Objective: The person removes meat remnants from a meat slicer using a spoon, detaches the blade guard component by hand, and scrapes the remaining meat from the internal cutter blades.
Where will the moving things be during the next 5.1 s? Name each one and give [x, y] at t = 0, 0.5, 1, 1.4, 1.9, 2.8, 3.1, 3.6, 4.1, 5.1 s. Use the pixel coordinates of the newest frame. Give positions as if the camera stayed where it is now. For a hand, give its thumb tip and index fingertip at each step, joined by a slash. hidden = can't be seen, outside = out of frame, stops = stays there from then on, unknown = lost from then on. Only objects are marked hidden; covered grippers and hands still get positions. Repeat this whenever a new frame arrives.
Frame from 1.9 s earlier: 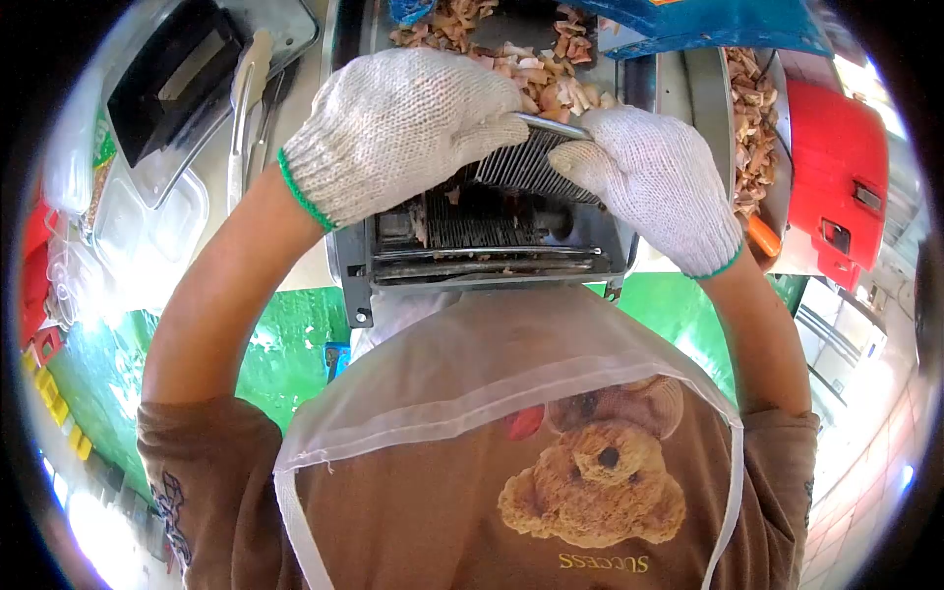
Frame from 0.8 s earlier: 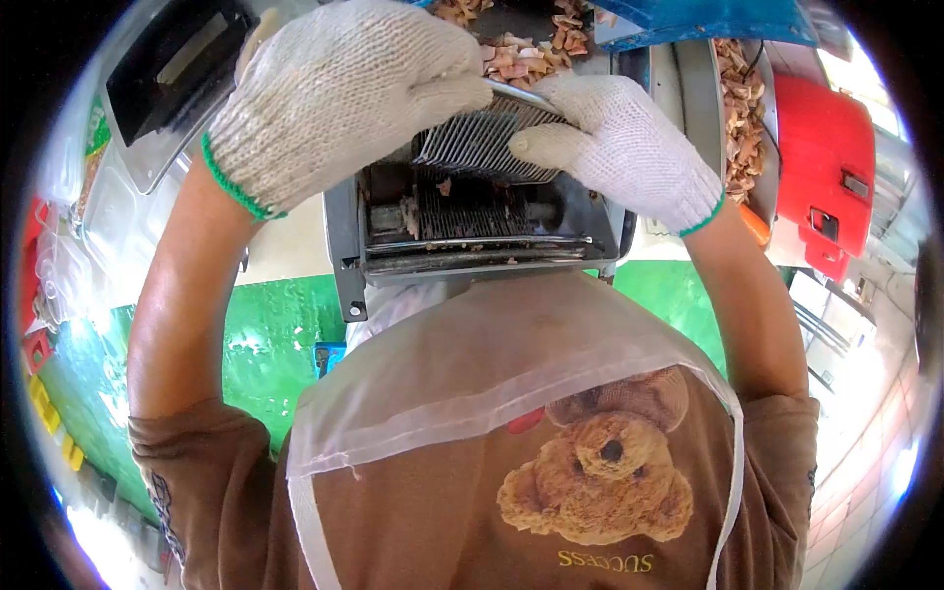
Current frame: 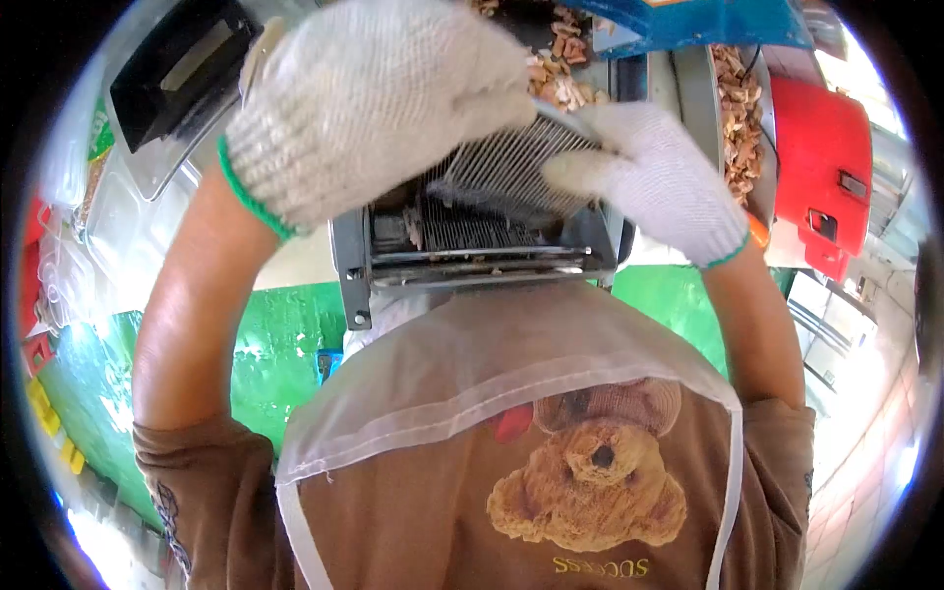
metal comb blade guard: [509, 165] [489, 256] [488, 243] [486, 251] [603, 151] [490, 86] [470, 89] [467, 92] [478, 102] [472, 91]
left hand: [509, 112]/[499, 73] [400, 75]/[405, 58] [415, 94]/[401, 86] [402, 96]/[402, 86] [376, 53]/[378, 29] [420, 32]/[420, 13] [395, 33]/[399, 17] [392, 38]/[396, 22] [405, 58]/[412, 33] [403, 41]/[403, 26]
right hand: [549, 171]/[578, 170] [555, 271]/[538, 248] [557, 270]/[533, 233] [553, 260]/[527, 226] [612, 188]/[619, 180] [531, 57]/[519, 49] [510, 52]/[497, 36] [505, 50]/[494, 34] [519, 69]/[509, 48] [512, 55]/[508, 47]

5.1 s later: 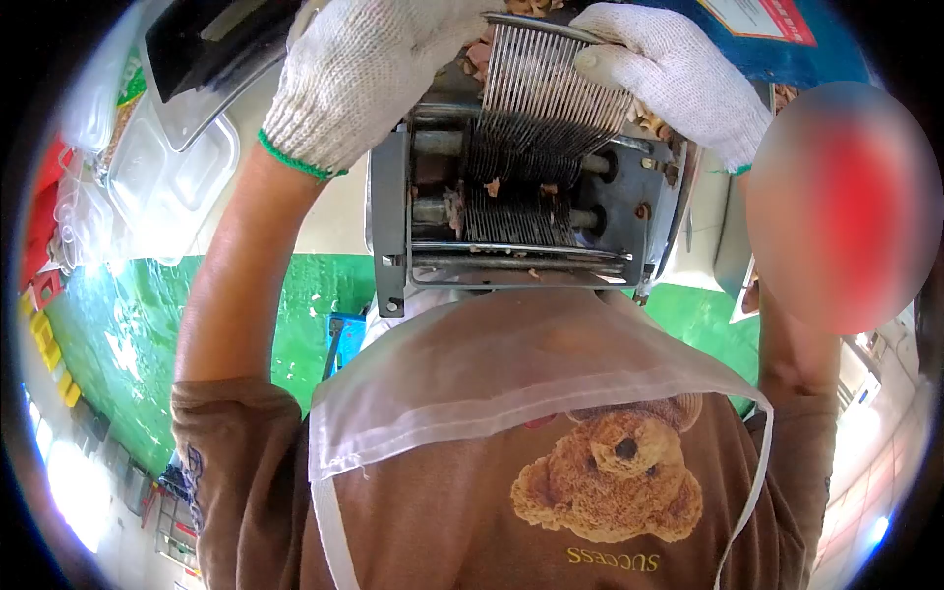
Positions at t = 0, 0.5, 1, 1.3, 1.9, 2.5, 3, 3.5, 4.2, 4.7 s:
metal comb blade guard: [543, 88] [545, 81] [555, 93] [556, 100] [553, 101] [568, 98] [561, 90] [561, 99] [554, 110] [559, 100]
left hand: [478, 23]/[478, 7] [477, 18]/outside [536, 74]/[522, 11] [537, 83]/[530, 15] [527, 84]/[505, 19] [527, 90]/[533, 12] [506, 100]/[529, 3] [495, 118]/[552, 17] [512, 93]/[524, 31] [521, 90]/[509, 20]
right hand: [592, 60]/[586, 48] [590, 48]/[587, 46] [588, 67]/[588, 34] [590, 81]/[587, 49] [579, 77]/[583, 50] [612, 113]/[616, 72] [605, 109]/[610, 46] [605, 125]/[593, 45] [608, 97]/[596, 63] [605, 86]/[607, 58]

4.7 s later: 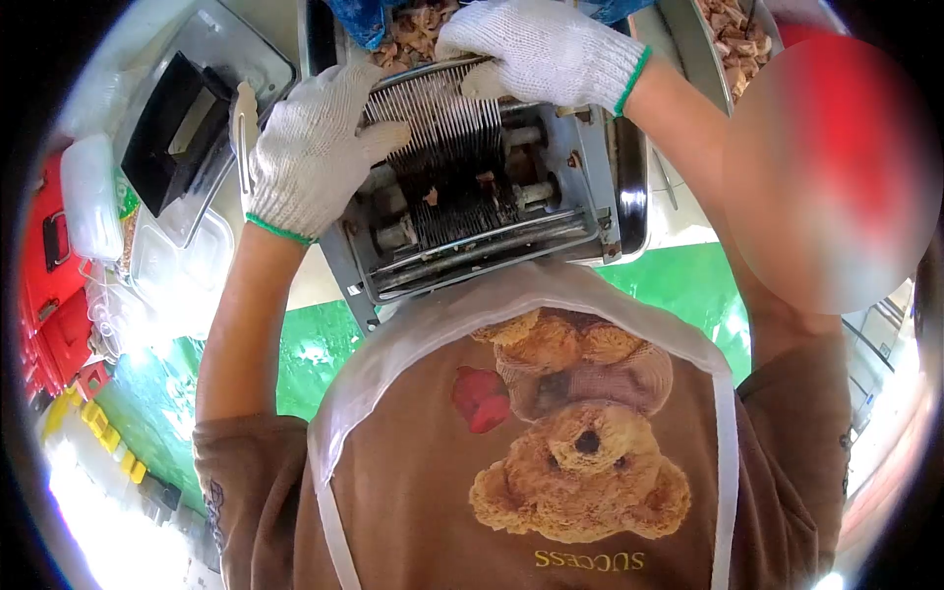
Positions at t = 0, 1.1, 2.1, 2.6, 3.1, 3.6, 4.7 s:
metal comb blade guard: [440, 118] [443, 116] [435, 140] [460, 166] [462, 172] [462, 151] [453, 120]
left hand: [400, 126]/[370, 70] [400, 114]/[376, 78] [353, 156]/[348, 115] [382, 174]/[379, 134] [388, 160]/[394, 130] [377, 131]/[378, 91] [416, 91]/[399, 77]
right hand: [476, 86]/[472, 58] [478, 76]/[466, 58] [536, 115]/[519, 61] [569, 149]/[552, 107] [534, 137]/[530, 105] [511, 103]/[513, 78] [487, 71]/[482, 53]

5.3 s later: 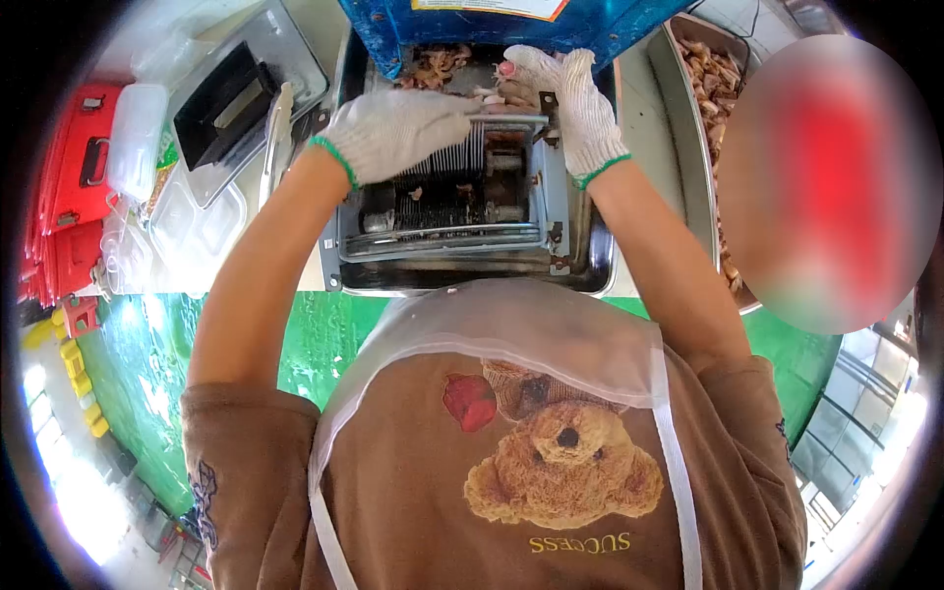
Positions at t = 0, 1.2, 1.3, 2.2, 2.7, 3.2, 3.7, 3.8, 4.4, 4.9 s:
metal comb blade guard: [454, 147] [463, 177] [464, 180] [438, 180] stops
metal cutter blade assembly: [445, 195] [458, 213] [459, 215] [451, 221] [451, 221] [451, 221] [449, 220] [448, 218] [439, 221] [439, 217]
metal spoon: hidden hidden hidden hidden hidden [639, 228] [665, 186] [671, 184] [427, 212] [491, 214]
left hand: [456, 125]/[459, 100] [458, 163]/[464, 133] [467, 160]/[467, 131] [392, 140]/[396, 121] [404, 173]/[399, 158] [365, 151]/[371, 124] [358, 238]/[314, 180] [355, 237]/[313, 181] [360, 238]/[322, 187] [347, 187]/[313, 135]
right hand: [584, 44]/[513, 56] [582, 103]/[536, 92] [572, 114]/[537, 98] [664, 194]/[632, 178] [627, 216]/[594, 210] [638, 255]/[655, 238] [655, 216]/[658, 210] [667, 225]/[663, 210] [470, 220]/[481, 222] [544, 213]/[545, 206]

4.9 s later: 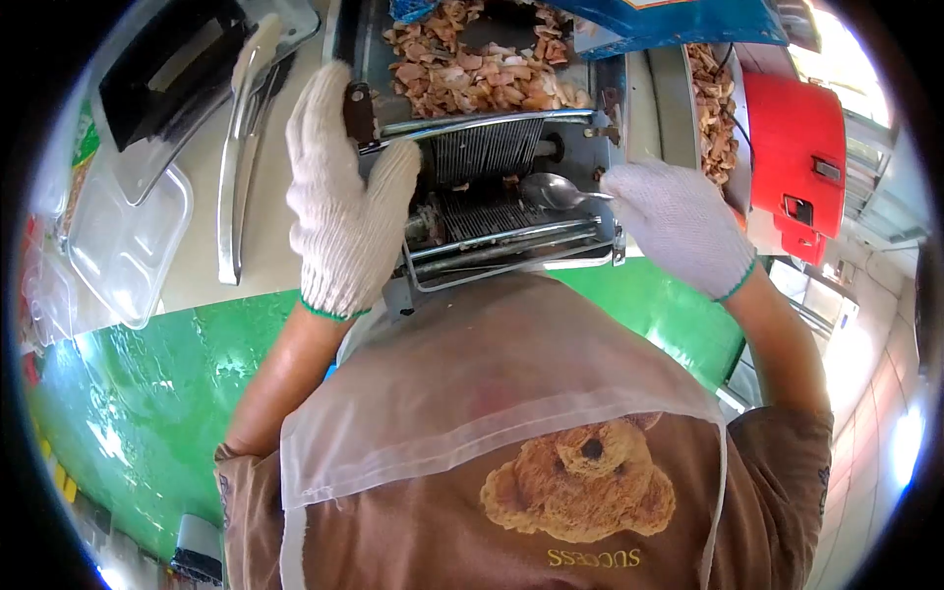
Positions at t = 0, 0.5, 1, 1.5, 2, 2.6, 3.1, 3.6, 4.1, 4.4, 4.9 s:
metal cutter blade assembly: [494, 192] [494, 191] [497, 192] [492, 192] [537, 169] [536, 169] [536, 171] [533, 169] [535, 172] [540, 165] [538, 164]
metal spoon: [568, 193] [546, 182] [558, 191] [578, 165] [603, 160] [602, 160] [590, 139] [594, 147] [598, 156] [600, 162] [587, 169]
left hand: [393, 152]/[346, 76] [381, 144]/[383, 58] [382, 148]/[385, 56] [384, 144]/[361, 64] [453, 120]/[419, 66] [462, 138]/[459, 79] [440, 213]/[453, 143] [442, 213]/[452, 143] [445, 214]/[452, 145] [450, 201]/[456, 133] [447, 204]/[455, 134]
right hand: [626, 199]/[622, 190] [607, 201]/[578, 164] [607, 215]/[596, 195] [620, 184]/[623, 171] [638, 169]/[642, 168] [638, 174]/[637, 180] [618, 172]/[617, 188] [604, 173]/[609, 188] [575, 186]/[577, 197] [610, 172]/[620, 191] [617, 188]/[621, 198]

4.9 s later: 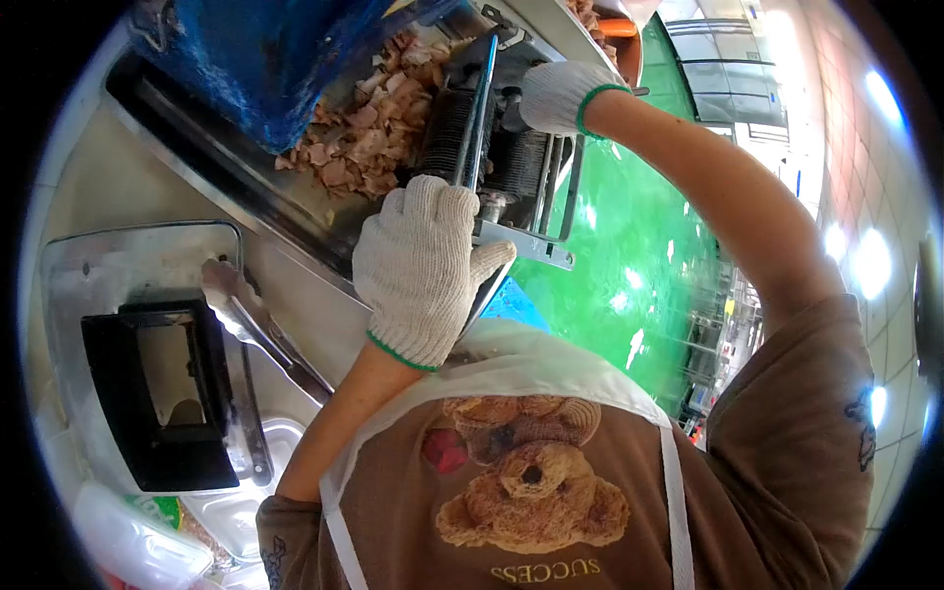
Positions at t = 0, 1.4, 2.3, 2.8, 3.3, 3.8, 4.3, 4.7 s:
metal cutter blade assembly: [499, 153] [524, 153] [517, 161] [516, 158] [516, 167] [520, 166] [518, 163] [526, 159]
metal spoon: [516, 112] [558, 100] hidden hidden hidden hidden [530, 151] [600, 131]
right hand: [551, 109]/[558, 113] [588, 106]/[596, 110] [572, 146]/[568, 143] [546, 149]/[545, 144] [541, 168]/[537, 168] [541, 111]/[537, 111] [567, 136]/[559, 133] [623, 133]/[614, 124]

